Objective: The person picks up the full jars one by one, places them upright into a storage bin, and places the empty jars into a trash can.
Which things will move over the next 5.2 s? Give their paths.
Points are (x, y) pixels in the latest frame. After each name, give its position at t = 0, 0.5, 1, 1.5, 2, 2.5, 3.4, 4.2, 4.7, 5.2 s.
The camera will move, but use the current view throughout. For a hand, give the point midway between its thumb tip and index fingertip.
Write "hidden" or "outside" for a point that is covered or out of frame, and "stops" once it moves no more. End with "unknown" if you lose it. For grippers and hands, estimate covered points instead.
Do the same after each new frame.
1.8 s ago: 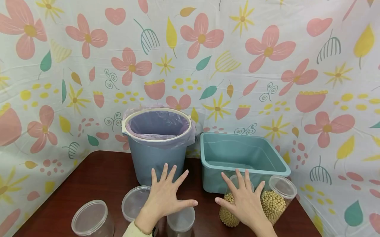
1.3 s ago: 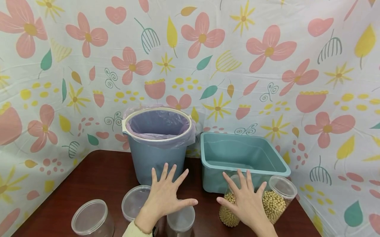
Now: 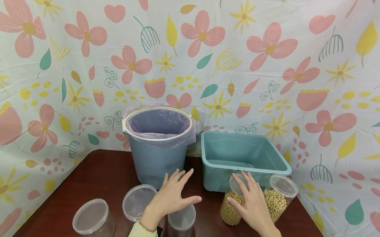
left hand: (203, 183) (207, 179) (212, 174) (217, 166) (216, 156) (216, 155) (213, 155) stops
right hand: (235, 184) (238, 186) (241, 191) (248, 196) (253, 197) (259, 198) (274, 193) (285, 185) (285, 184) (292, 183)

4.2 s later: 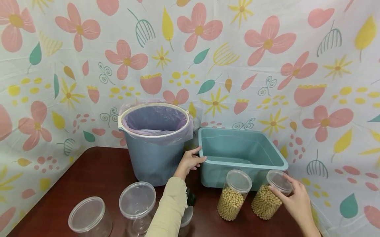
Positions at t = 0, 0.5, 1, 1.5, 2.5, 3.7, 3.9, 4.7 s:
clear lidded jar of soybeans: (271, 196) (271, 195) (276, 197) (284, 187) (289, 150) (258, 143) (258, 147) (258, 158)
right hand: (282, 181) (282, 180) (289, 179) (300, 167) (308, 127) (270, 129) (268, 134) (265, 154)

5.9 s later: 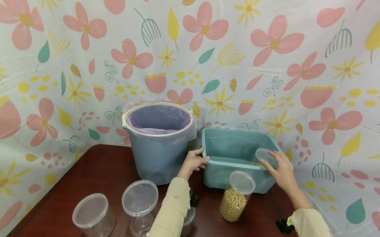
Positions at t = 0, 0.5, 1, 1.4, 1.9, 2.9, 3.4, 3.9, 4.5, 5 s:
clear lidded jar of soybeans: (236, 196) (236, 196) (236, 196) (236, 196) (236, 196) (240, 194) (245, 183) (248, 164) (249, 145) (245, 140)
right hand: (271, 156) (264, 161) (255, 169) (246, 177) (240, 183) (252, 180) (258, 167) (264, 147) (271, 122) (263, 125)

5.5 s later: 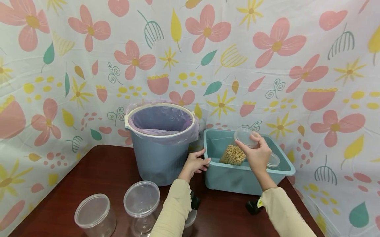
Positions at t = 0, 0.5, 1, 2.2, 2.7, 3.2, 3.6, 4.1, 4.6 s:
clear lidded jar of soybeans: (238, 149) (233, 154) (231, 156) stops
left hand: (214, 153) (214, 153) (214, 153) (215, 154) (213, 154) (210, 154) (206, 157) (195, 164) (184, 173)
right hand: (250, 139) (240, 149) (237, 155) (245, 155) (246, 154) (239, 150) (228, 144) (213, 138) (204, 127)

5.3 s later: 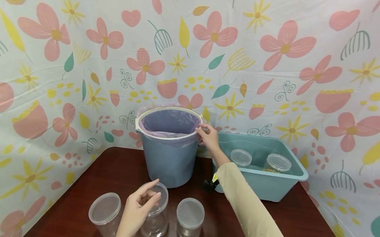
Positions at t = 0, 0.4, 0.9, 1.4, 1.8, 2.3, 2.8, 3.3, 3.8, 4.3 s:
empty clear lidded jar: (107, 216) (107, 216) (107, 216) (107, 216) (107, 216) (107, 216) (109, 210) (111, 209) (112, 193) (117, 176)
left hand: (167, 186) (148, 190) (129, 199) (107, 208) (108, 207) (111, 202) (114, 202) (118, 200) (119, 186) (125, 169)

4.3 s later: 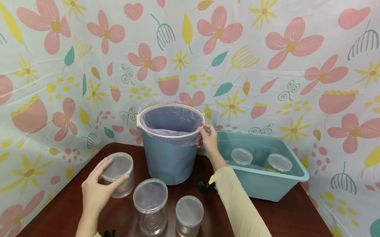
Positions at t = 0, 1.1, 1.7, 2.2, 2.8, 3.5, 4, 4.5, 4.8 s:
empty clear lidded jar: (119, 175) (144, 131) (153, 106) (162, 118) hidden hidden hidden hidden hidden
left hand: (126, 167) (146, 119) (153, 99) (166, 112) (166, 126) (158, 139) (155, 164) (157, 183) (156, 187)

